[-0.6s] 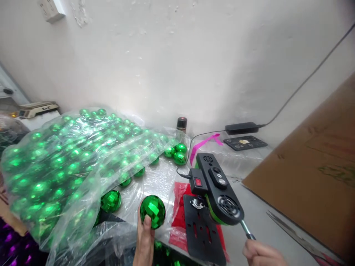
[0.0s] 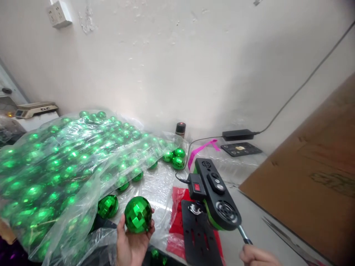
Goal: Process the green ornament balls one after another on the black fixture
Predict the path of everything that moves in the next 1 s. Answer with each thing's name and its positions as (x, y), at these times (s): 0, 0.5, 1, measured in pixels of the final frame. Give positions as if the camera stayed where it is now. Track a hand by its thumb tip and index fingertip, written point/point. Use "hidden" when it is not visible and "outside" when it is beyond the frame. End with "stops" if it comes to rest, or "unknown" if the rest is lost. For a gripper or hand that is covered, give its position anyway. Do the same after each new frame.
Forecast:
green faceted ornament ball: (138, 214) (167, 228) (165, 225)
left hand: (130, 212)/(140, 207) (170, 238)/(157, 211) (164, 231)/(157, 214)

